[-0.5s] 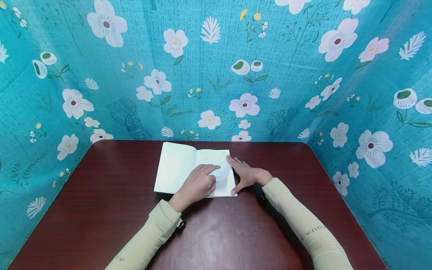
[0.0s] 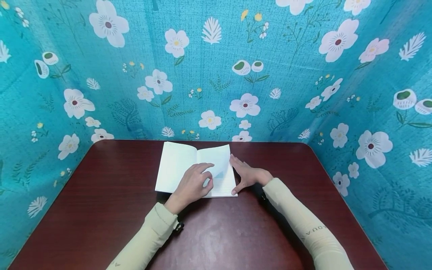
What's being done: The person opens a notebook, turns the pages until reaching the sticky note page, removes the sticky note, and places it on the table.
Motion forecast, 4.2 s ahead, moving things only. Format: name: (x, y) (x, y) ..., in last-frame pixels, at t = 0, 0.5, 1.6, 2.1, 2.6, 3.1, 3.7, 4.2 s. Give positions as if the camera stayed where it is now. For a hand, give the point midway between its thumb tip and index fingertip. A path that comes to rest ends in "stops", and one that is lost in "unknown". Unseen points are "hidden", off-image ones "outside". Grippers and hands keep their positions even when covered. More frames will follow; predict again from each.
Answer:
left hand: (214, 180) (206, 175) (186, 174) (175, 180) (163, 186) (158, 194) (158, 199) (159, 199)

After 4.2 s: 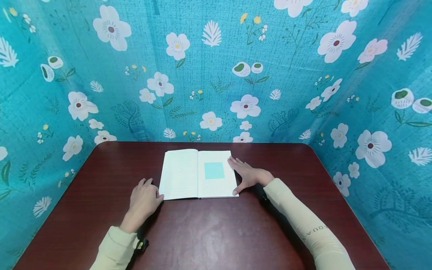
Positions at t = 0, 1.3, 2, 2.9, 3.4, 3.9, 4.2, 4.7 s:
left hand: (161, 199) (194, 174) (195, 177) (195, 177) unknown

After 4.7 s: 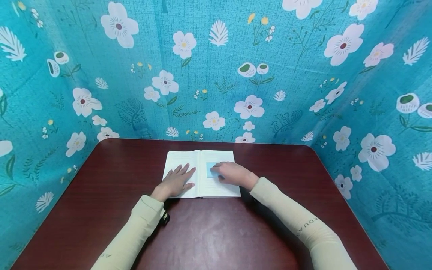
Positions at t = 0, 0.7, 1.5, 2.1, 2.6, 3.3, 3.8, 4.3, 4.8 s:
light blue sticky note: (213, 170) (212, 169) (212, 165) (216, 162) (225, 156) (242, 152) (252, 153) (251, 158) (250, 165)
right hand: (219, 175) (217, 172) (216, 167) (222, 159) (232, 152) (249, 150) (258, 152) (259, 159) (256, 171)

